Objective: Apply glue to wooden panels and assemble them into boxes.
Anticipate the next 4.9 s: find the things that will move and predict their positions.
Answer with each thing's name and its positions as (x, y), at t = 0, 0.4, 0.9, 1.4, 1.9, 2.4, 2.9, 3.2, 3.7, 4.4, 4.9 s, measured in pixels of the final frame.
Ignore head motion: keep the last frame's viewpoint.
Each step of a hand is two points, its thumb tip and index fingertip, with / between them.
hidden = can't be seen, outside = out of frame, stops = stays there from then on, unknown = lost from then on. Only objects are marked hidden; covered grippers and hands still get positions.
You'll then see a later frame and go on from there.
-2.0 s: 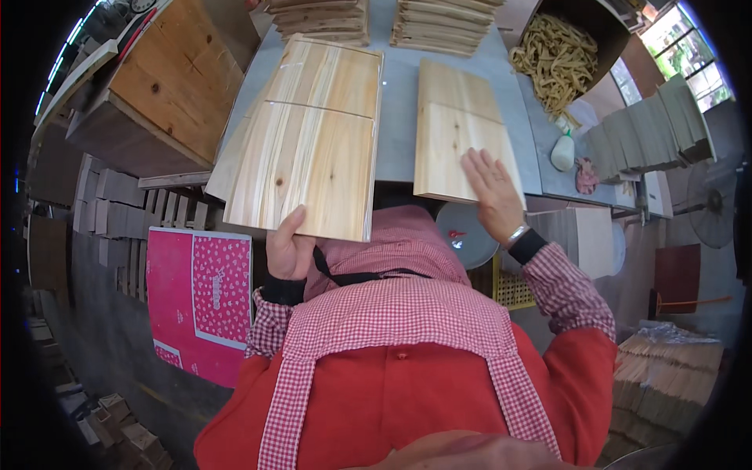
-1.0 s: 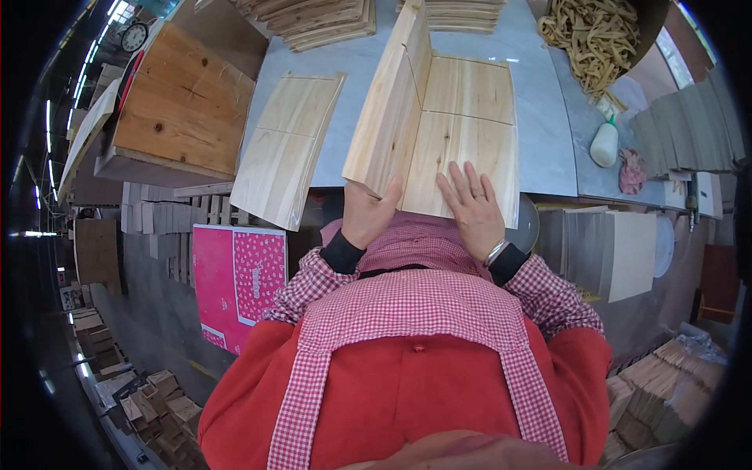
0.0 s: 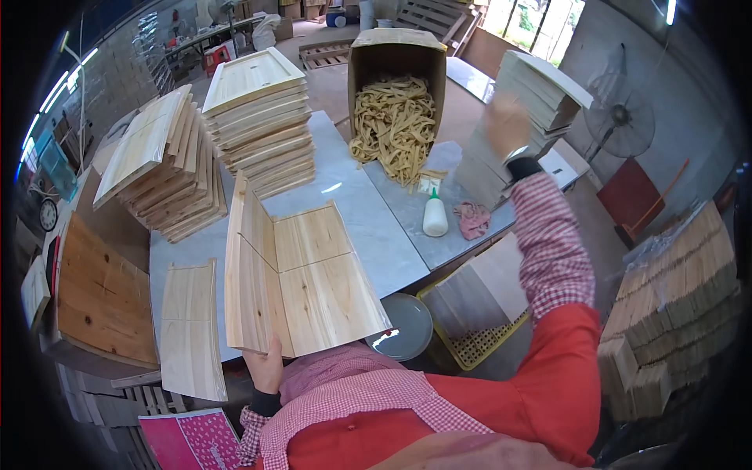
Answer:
grooved wooden side panel: (254, 268) (242, 286) (251, 297) (244, 291) (242, 282) (235, 277) (243, 275) (241, 266) (259, 264) (255, 291) (255, 291)
thin pale square board: (546, 74) (536, 60) (571, 32) (296, 223) (290, 179) (282, 190) (288, 187) (284, 183) (303, 185) (294, 217) (294, 217)
thin pinkish divider board: (503, 273) (503, 273) (503, 273) hidden hidden hidden hidden hidden hidden (505, 265) (481, 276)
left hand: (274, 338)/(260, 324) (277, 343)/(275, 342) (288, 350)/(283, 343) (278, 340)/(275, 338) (273, 338)/(265, 326) (267, 337)/(260, 327) (277, 340)/(269, 329) (274, 339)/(265, 326) (285, 341)/(276, 327) (382, 342)/(390, 335) (477, 302)/(477, 303)
right hand: (491, 108)/(495, 110) (561, 83)/(559, 82) (584, 43)/(584, 34) (299, 198)/(297, 189) (322, 168)/(307, 150) (310, 173)/(300, 160) (297, 176)/(304, 164) (296, 173)/(301, 160) (309, 178)/(311, 161) (521, 248)/(532, 246) (498, 265)/(511, 257)

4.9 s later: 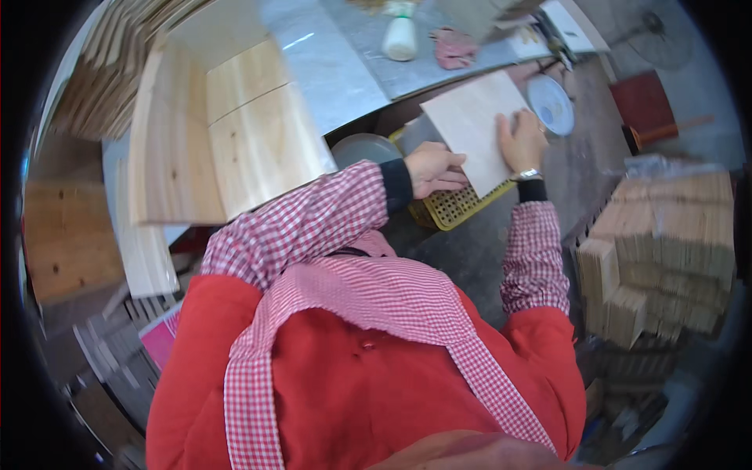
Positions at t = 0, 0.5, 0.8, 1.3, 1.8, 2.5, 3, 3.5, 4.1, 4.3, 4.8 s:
thin pinkish divider board: (476, 127) (338, 71) (235, 85) (232, 78) (236, 72) (237, 82) (253, 65) stops
grooved wooden side panel: hidden hidden hidden hidden hidden hidden hidden hidden (395, 26) (368, 24) (334, 20)
left hand: (465, 158)/(466, 161) (342, 183)/(356, 174) (238, 257)/(256, 243) (191, 243)/(203, 224) (117, 153)/(129, 129) (140, 93)/(160, 82) unknown
right hand: (501, 120)/(519, 116) (373, 70)/(392, 53) (256, 62)/(260, 42) (250, 53)/(254, 37) (238, 57)/(248, 36) (230, 66)/(227, 39) (181, 95)/(178, 43) (161, 138)/(190, 55) (416, 112)/(425, 93) (387, 108)/(398, 86) (354, 111)/(361, 86)

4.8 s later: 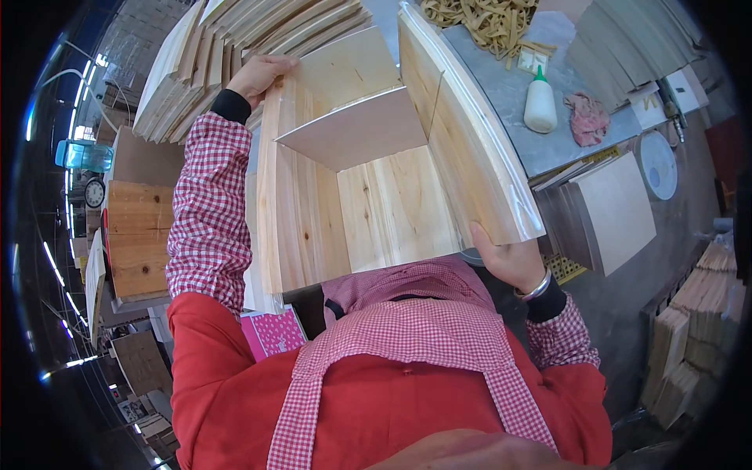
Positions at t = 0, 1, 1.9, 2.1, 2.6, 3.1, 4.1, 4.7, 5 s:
framed wooden panel: (254, 241) (254, 241) (254, 241) (254, 241) (254, 241) (244, 272) (349, 183) (339, 209) (345, 180)
grooved wooden side panel: (464, 135) (446, 141) (445, 171) (446, 168) (471, 243) stops
left hand: (294, 61)/(299, 65) (298, 66)/(302, 69) (316, 143)/(304, 108) (321, 145)/(303, 110) (249, 274)/(232, 278) (244, 319)/(239, 303) (298, 325)/(254, 296) (304, 305)/(280, 279) (300, 295)/(278, 268)
right hand: (478, 227)/(486, 199) (460, 249)/(465, 243) (464, 137)/(447, 123) (446, 130)/(427, 135) (554, 202)/(542, 174) (584, 273)/(577, 229) (403, 296)/(349, 271) (399, 294)/(350, 270) (397, 266)/(351, 250)

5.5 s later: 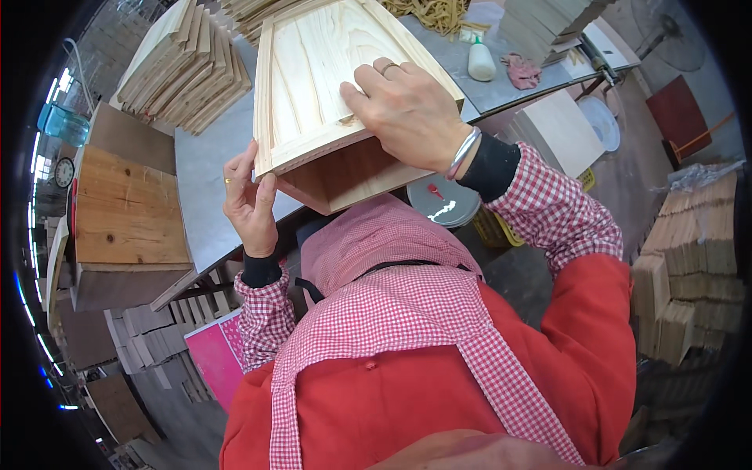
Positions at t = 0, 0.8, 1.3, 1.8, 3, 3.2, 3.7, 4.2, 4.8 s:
framed wooden panel: (335, 73) (346, 77) (345, 89) stops
wide tan rubber band: hidden hidden hidden hidden outside (367, 20) (357, 289) (404, 210) (460, 163)
left hand: (269, 176)/(253, 144) (266, 171)/(258, 141) (236, 168)/(223, 133) (240, 212)/(231, 196) (220, 238)/(189, 209) (299, 207)/(227, 152) (324, 329)/(313, 322) (290, 253)/(286, 253) (316, 220)/(312, 201)
right hand: (377, 110)/(356, 89) (454, 104)/(447, 60) (466, 4)/(468, 1) (464, 23)/(466, 20) outside (401, 42)/(374, 15) (406, 290)/(387, 273) (522, 158)/(527, 161) (458, 141)/(456, 135)

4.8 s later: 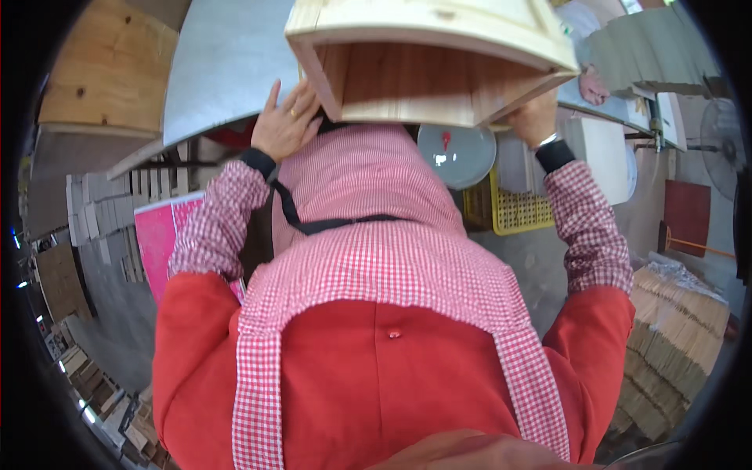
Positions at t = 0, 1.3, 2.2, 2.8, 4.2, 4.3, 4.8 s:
wide tan rubber band: (499, 127) (417, 11) outside outside stops
wide tan rubber band: hidden hidden hidden outside outside (413, 72) (374, 190)
left hand: (313, 123)/(317, 100) (544, 91)/(551, 76) (306, 59)/(311, 19) (289, 48)/(281, 9) unknown
right hand: (506, 104)/(509, 97) (502, 6)/(499, 1) outside outside outside (481, 74)/(485, 49) (445, 223)/(446, 211)

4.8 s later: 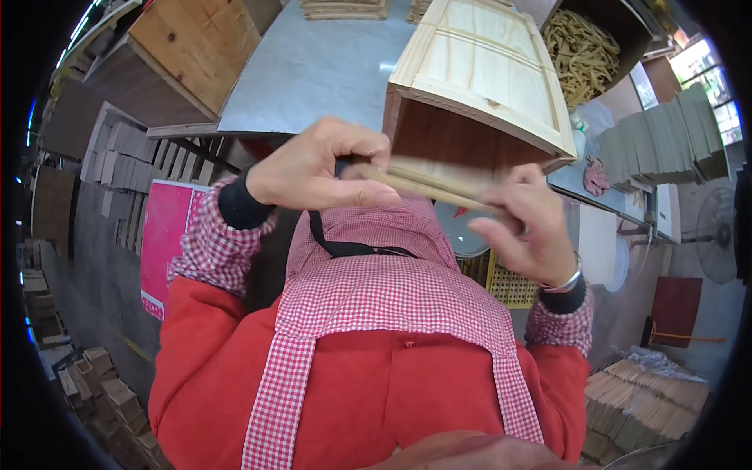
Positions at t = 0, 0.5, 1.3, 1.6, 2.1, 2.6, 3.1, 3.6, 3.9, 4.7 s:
grooved wooden side panel: (394, 117) (394, 117) (394, 117) (394, 117) (382, 123) outside outside hidden hidden hidden
flat grooved wooden panel: (447, 147) (447, 147) (447, 147) (447, 147) (447, 156) outside (443, 4) (431, 41) stops
framed wooden panel: (488, 68) (488, 68) (488, 68) (488, 68) (479, 54) outside outside outside hidden hidden
grooved wooden side panel: (531, 159) (531, 159) (531, 159) (531, 159) (522, 169) (549, 45) (518, 35) (493, 33) (493, 33) hidden
wide tan rubber band: (491, 45) (491, 45) (491, 45) (491, 45) (481, 42) (482, 16) (457, 36) (438, 71) (417, 79) (427, 54)
wide tan rubber band: (432, 186) (449, 183) (476, 104) (476, 104) (458, 118) (444, 75) (421, 93) (408, 119) stops
left hand: (385, 207)/(367, 190) (350, 153)/(362, 142) (345, 72)/(350, 59) outside outside/(444, 17) outside outside outside outside outside
right hand: (487, 214)/(491, 204) (538, 203)/(541, 206) (583, 153)/(584, 138) (560, 34)/(548, 39) (528, 27)/(528, 51) outside (509, 16)/outside (520, 55)/(509, 60) (497, 41)/(485, 54) outside

